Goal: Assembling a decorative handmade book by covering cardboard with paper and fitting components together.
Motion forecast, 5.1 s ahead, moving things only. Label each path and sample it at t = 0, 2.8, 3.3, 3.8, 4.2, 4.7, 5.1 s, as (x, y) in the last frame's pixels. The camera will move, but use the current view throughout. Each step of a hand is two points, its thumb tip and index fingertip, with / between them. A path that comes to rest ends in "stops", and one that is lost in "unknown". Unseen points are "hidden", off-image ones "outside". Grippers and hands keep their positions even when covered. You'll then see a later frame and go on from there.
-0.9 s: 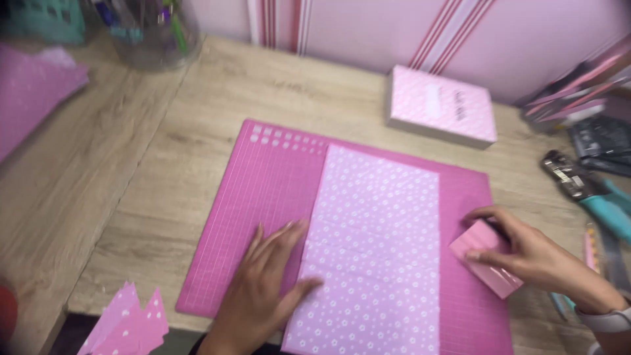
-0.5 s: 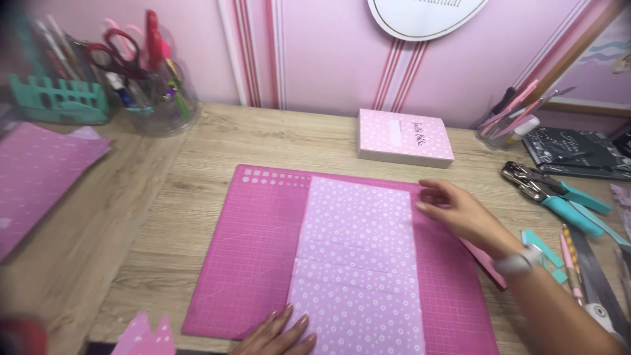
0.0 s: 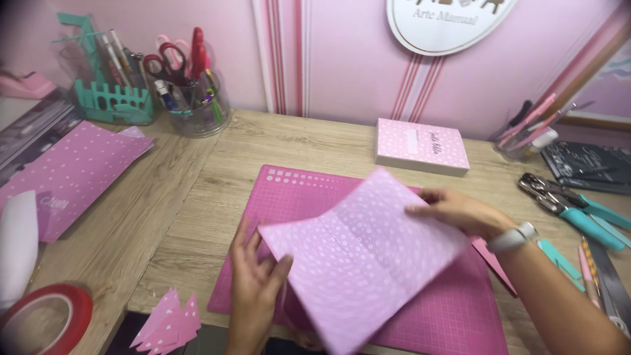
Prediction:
pink illustrated book cover with lilac floral lining: (363, 251) hidden (324, 273) (326, 265) stops
thick pale pink floral Bible book block: (421, 146) (421, 146) (421, 146) (420, 145) (423, 144) (441, 83) (429, 153)
right hand: (406, 212)/(402, 208) (438, 128)/(454, 132) (405, 172)/(401, 133) (445, 126)/(452, 134) (444, 124)/(451, 133) (554, 87)/(493, 75) (433, 203)/(465, 166)

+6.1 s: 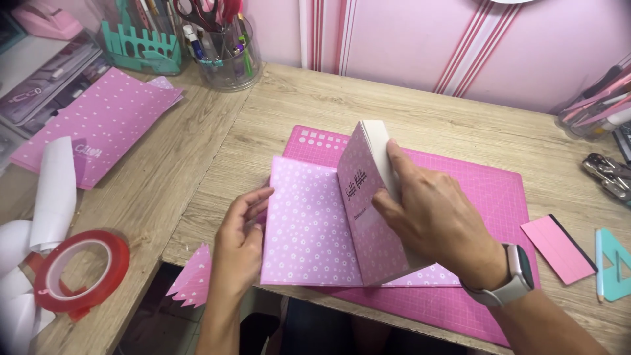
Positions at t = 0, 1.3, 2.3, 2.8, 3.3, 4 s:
pink illustrated book cover with lilac floral lining: (347, 227) (389, 235) (390, 260) (400, 262) (413, 259) (406, 249)
thick pale pink floral Bible book block: (380, 202) (399, 246) (414, 235) (420, 237) (437, 233) (416, 217)
left hand: (261, 229)/(273, 193) (392, 240)/(421, 200) (373, 221)/(428, 207) (380, 225)/(417, 216) (397, 227)/(422, 214) (366, 222)/(362, 187)
right hand: (377, 192)/(386, 149) (469, 201)/(468, 188) (456, 277)/(466, 238) (476, 264)/(466, 234) (472, 265)/(474, 213) (504, 245)/(491, 222)

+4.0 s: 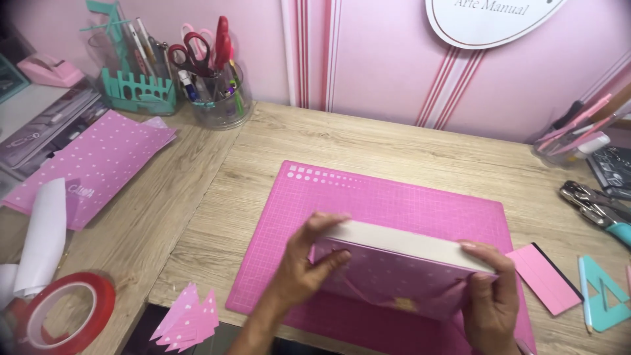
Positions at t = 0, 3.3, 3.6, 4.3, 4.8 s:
pink illustrated book cover with lilac floral lining: (396, 278) (438, 284) (435, 265) (403, 230) (401, 230)
thick pale pink floral Bible book block: (402, 247) (454, 264) (439, 208) (403, 245) (401, 253)
left hand: (348, 255)/(344, 220) (415, 288)/(380, 251) (397, 253)/(388, 224) (381, 203)/(348, 184) (373, 209)/(351, 180)

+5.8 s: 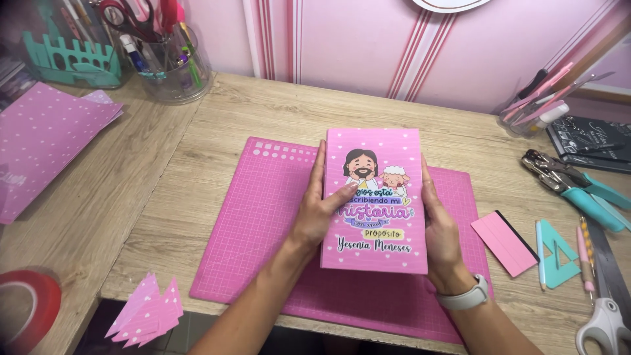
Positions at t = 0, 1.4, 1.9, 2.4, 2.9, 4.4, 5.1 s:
pink illustrated book cover with lilac floral lining: (374, 200) (292, 191) (271, 191) (239, 182) (223, 173) (341, 241) (338, 230)
thick pale pink floral Bible book block: (374, 212) (376, 210) (376, 217) (411, 186) (413, 136) (423, 141) (517, 152)
left hand: (345, 183)/(319, 148) (275, 236)/(312, 218) (240, 232)/(260, 216) (221, 232)/(231, 215) (219, 236)/(222, 221) (343, 291)/(354, 270) (308, 267)/(333, 238)
right hand: (423, 184)/(417, 153) (406, 194)/(394, 183) (404, 194)/(384, 192) (442, 170)/(430, 170) (435, 128)/(429, 127) (447, 139)/(432, 134) (556, 148)/(523, 139)

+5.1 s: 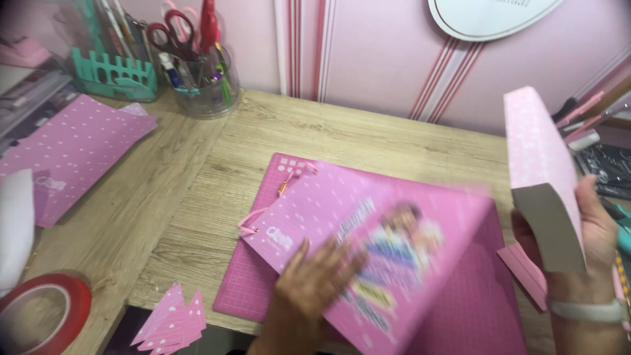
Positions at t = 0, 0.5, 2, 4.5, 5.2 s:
pink illustrated book cover with lilac floral lining: (360, 247) (374, 214) (421, 265) hidden hidden
thick pale pink floral Bible book block: (542, 177) (432, 222) (456, 242) hidden hidden
left hand: (328, 283)/(356, 255) (359, 276)/(360, 215) (379, 285)/(371, 257) unknown
right hand: (584, 176)/(549, 164) (457, 223)/(471, 190) unknown

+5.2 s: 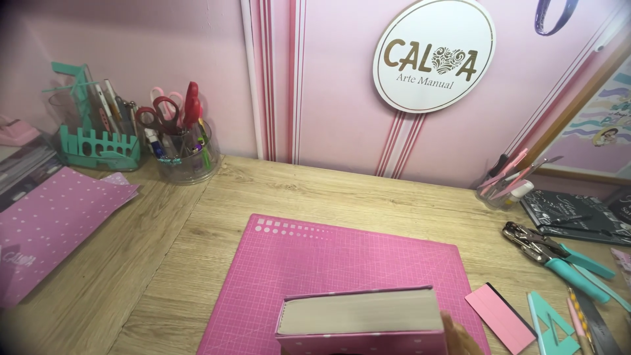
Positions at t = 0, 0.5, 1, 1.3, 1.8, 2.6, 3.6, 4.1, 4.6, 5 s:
pink illustrated book cover with lilac floral lining: hidden (379, 349) (400, 354) (408, 352) (397, 338) outside outside outside outside outside
thick pale pink floral Bible book block: hidden (373, 327) (400, 330) (408, 331) (405, 293) outside outside outside (395, 352) (405, 345)

